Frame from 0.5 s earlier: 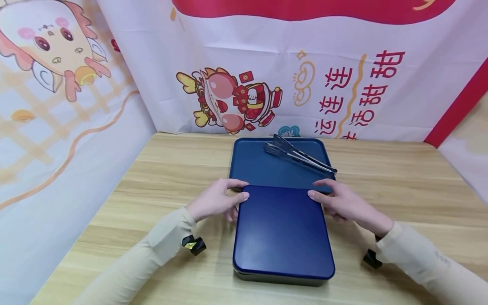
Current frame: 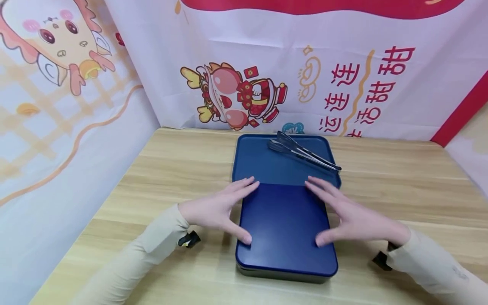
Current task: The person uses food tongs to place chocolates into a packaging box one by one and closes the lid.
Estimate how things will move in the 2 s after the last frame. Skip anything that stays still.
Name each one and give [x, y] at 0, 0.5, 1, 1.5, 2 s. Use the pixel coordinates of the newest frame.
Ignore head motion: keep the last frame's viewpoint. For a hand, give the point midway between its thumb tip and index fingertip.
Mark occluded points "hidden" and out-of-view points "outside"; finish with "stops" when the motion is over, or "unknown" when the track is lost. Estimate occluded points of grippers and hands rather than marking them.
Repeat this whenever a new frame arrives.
left hand: [253, 205] [254, 217] [255, 223] [255, 224] [258, 228]
right hand: [306, 207] [308, 220] [307, 223] [304, 228] [306, 228]

